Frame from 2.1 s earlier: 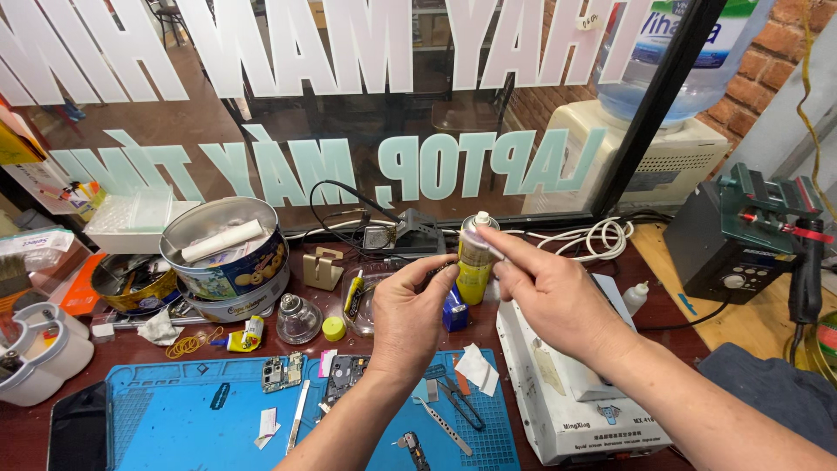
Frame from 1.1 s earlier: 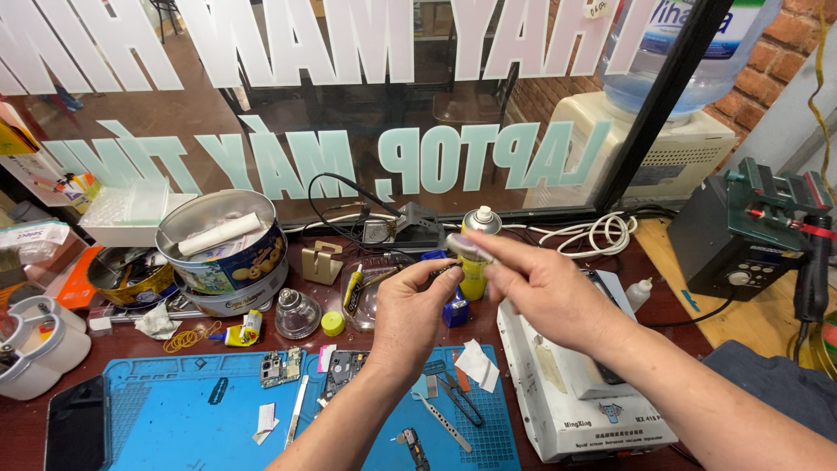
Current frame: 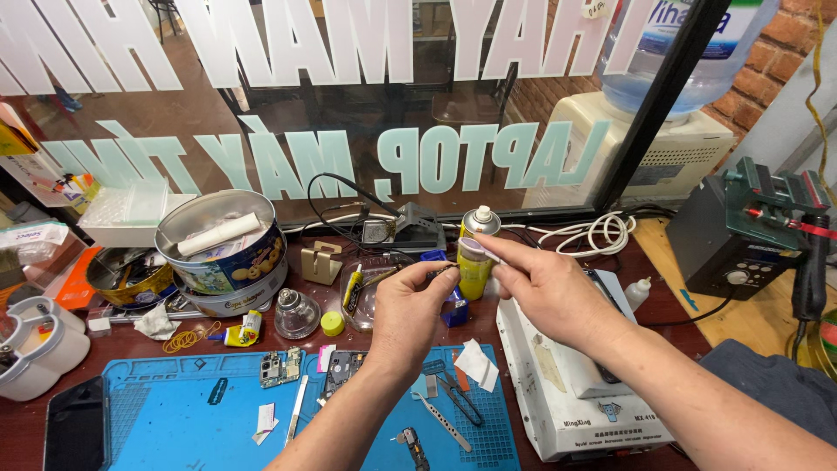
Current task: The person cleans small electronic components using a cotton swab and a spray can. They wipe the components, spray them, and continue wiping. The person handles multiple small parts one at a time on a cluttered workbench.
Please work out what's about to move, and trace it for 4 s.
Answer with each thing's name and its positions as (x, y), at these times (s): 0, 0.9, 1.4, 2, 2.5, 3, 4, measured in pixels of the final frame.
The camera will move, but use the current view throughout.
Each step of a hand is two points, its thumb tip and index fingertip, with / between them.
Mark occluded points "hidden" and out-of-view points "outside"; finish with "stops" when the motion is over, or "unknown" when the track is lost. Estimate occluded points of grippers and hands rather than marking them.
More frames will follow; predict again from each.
white toothbrush: (494, 256) (489, 259) (484, 276) (485, 264) (493, 310) (448, 318) (514, 257)
small blue circuit board: (447, 268) (446, 271) (444, 273) (445, 269) (412, 264) (393, 315) (467, 260)
left hand: (456, 270)/(461, 266) (458, 271)/(465, 269) (456, 273)/(465, 270) (456, 272)/(463, 269) (419, 266)/(424, 262) (392, 323)/(391, 320) (429, 275)/(424, 257)
right hand: (490, 278)/(465, 238) (493, 284)/(467, 246) (489, 285)/(467, 249) (490, 288)/(464, 251) (487, 325)/(478, 305) (446, 328)/(440, 318) (480, 259)/(477, 255)

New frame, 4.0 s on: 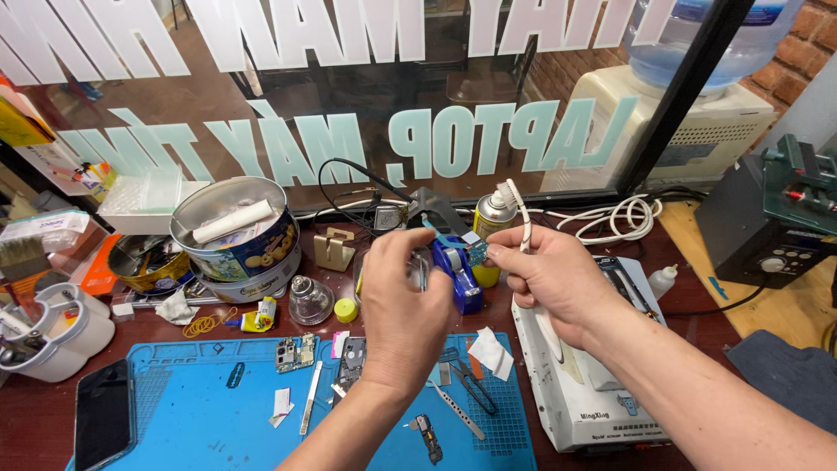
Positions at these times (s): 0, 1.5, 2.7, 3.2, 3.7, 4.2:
white toothbrush: (526, 249) (502, 212) (488, 239) (487, 237) (481, 259) (481, 265)
small blue circuit board: (476, 251) (448, 266) (463, 263) (466, 269) stops
left hand: (436, 268)/(431, 248) (432, 265)/(437, 274) (448, 259)/(450, 264) (453, 262)/(447, 268) (447, 269)/(453, 275) (451, 275)/(457, 280)
right hand: (490, 250)/(487, 246) (512, 223)/(499, 196) (504, 270)/(478, 220) (503, 271)/(477, 223) (503, 291)/(476, 240) (512, 299)/(479, 243)

